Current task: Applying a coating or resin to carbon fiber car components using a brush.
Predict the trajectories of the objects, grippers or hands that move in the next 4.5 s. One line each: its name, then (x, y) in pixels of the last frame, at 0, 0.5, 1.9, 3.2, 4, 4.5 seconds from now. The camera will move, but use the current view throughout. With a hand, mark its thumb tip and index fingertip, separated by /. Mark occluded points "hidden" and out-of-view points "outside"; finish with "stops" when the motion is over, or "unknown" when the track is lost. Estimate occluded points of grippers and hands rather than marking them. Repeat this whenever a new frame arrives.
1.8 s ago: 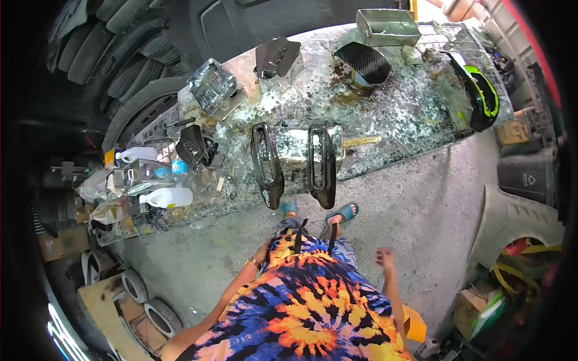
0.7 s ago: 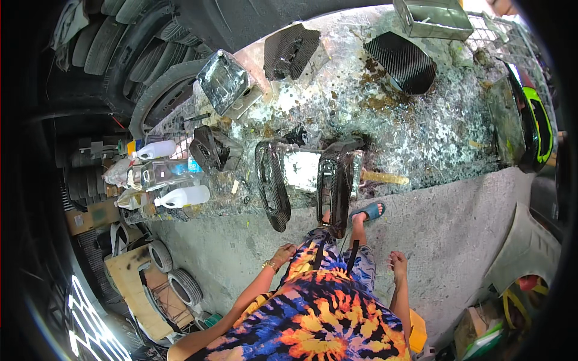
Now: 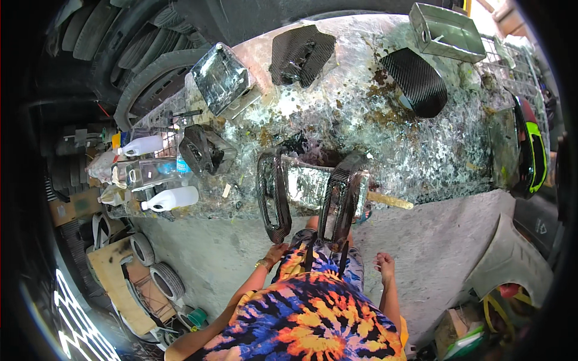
left hand: (288, 244)/(289, 246) (286, 242)/(289, 243) (276, 259)/(277, 269) (289, 239)/(302, 247) (297, 241)/(311, 249) (297, 244)/(309, 253)
right hand: (379, 254)/(378, 253) (380, 248)/(379, 247) (342, 256)/(347, 250) (369, 244)/(368, 244) (377, 253)/(375, 251) (382, 256)/(381, 254)

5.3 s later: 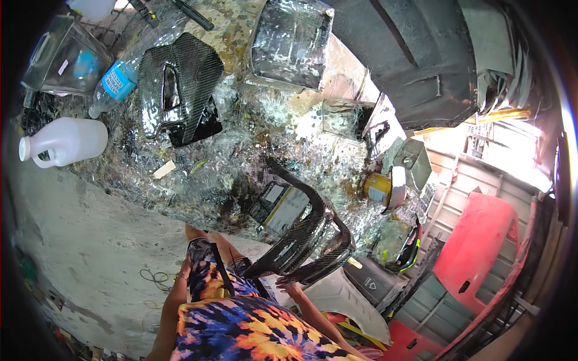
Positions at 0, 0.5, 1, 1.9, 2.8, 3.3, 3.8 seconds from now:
left hand: (186, 251)/(194, 260) (183, 243)/(191, 255) (184, 249)/(187, 253) (201, 267)/(199, 269) (211, 258)/(211, 261) (204, 257)/(207, 259) (215, 263)/(224, 266)
right hand: (280, 284)/(275, 282) (276, 275)/(273, 274) (269, 266)/(264, 265) (275, 261)/(271, 261) (288, 269)/(283, 267) (291, 271)/(286, 269) (302, 277)/(298, 276)

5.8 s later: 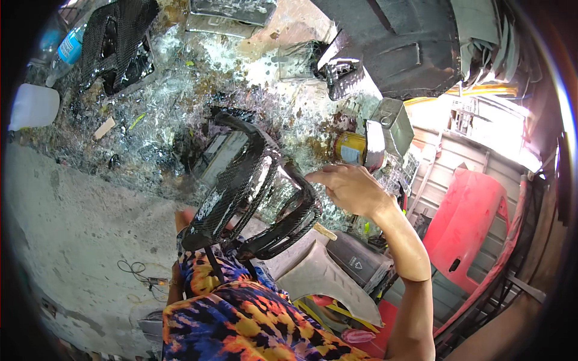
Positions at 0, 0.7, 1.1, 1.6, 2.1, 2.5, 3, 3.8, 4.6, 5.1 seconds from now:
left hand: (187, 246)/(196, 249) (190, 247)/(199, 250) (184, 245)/(194, 249) (150, 235)/(157, 236) (179, 241)/(181, 249) (167, 239)/(170, 241) (162, 223)/(163, 230) (224, 230)/(220, 228) (290, 225)/(284, 224) (354, 203)/(351, 196)
right hand: (332, 186)/(313, 175) (334, 199)/(317, 186) (358, 197)/(344, 176) (362, 252)/(357, 238) (303, 278)/(300, 274) (296, 265)/(292, 260) (283, 263)/(280, 258) (243, 284)/(242, 284) (300, 272)/(298, 270) (360, 230)/(362, 222)

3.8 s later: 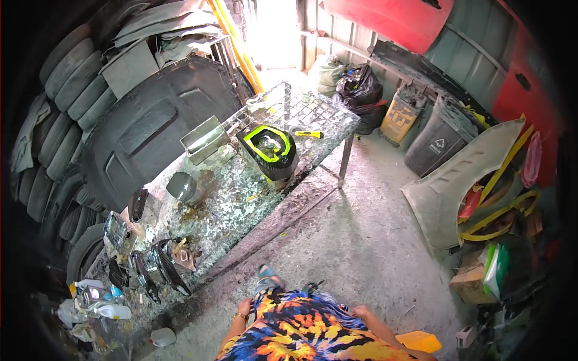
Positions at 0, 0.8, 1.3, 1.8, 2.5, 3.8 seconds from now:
carbon fiber cover with neon green tape: (268, 150) (268, 150) (265, 146) (269, 143) (256, 131) (255, 127)
left hand: (251, 297)/(254, 298) (275, 246)/(278, 250) (237, 193)/(244, 189) (241, 188)/(248, 185) (227, 179)/(240, 176) (226, 169)/(245, 168)
right hand: (350, 309)/(350, 311) (368, 246)/(367, 247) (307, 172)/(298, 169) (293, 174)/(280, 169) (284, 158)/(272, 156) (283, 149)/(272, 149)

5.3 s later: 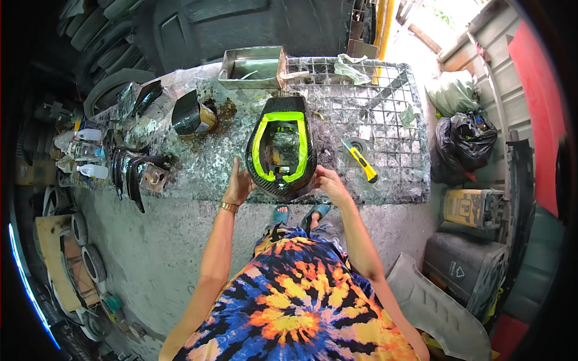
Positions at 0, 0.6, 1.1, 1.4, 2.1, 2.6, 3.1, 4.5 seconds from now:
carbon fiber cover with neon green tape: (282, 149) (268, 145) (260, 141) (265, 140) (278, 154) (282, 154) stops
left hand: (236, 158)/(261, 162) (228, 153)/(249, 151) (221, 151)/(241, 148) (220, 150)/(243, 147) (229, 167)/(251, 167) (241, 167)/(255, 166) (238, 226)/(237, 230) (198, 299)/(201, 300)
right hand: (317, 181)/(308, 170) (305, 179)/(292, 167) (299, 175)/(283, 164) (301, 176)/(286, 165) (310, 188)/(299, 178) (315, 184)/(307, 174) (343, 212)/(345, 219) (152, 257)/(155, 258)

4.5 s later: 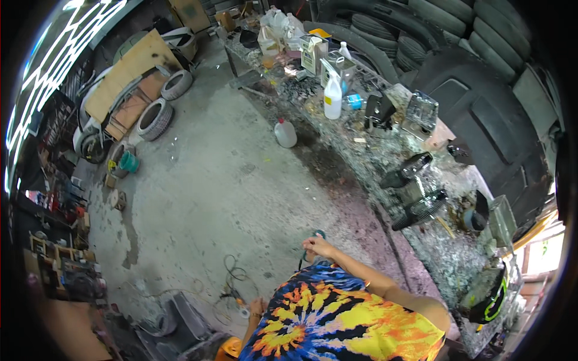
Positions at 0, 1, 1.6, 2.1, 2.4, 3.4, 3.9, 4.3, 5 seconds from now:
clear plastic mixing cup: (303, 110) (305, 99) (302, 82) (254, 49) (232, 44) (239, 38) (240, 41) stops
plastic jug of yellowish resin: (269, 43) (269, 43) (269, 43) (269, 43) (267, 40) (251, 37) (253, 36) (253, 38) (249, 35)
left hand: (263, 297)/(265, 300) (313, 113)/(312, 111) (301, 97)/(309, 103) (254, 67)/(265, 71) (233, 61)/(239, 62) (241, 50)/(246, 49) (241, 51)/(248, 51) stops
right hand: (304, 244)/(302, 245) (309, 219)/(306, 223) (310, 166)/(311, 168) (290, 50)/(291, 52) (270, 41)/(274, 40) (247, 39)/(252, 39) (245, 42)/(250, 43) (244, 46)/(249, 46) (241, 42)/(245, 44)

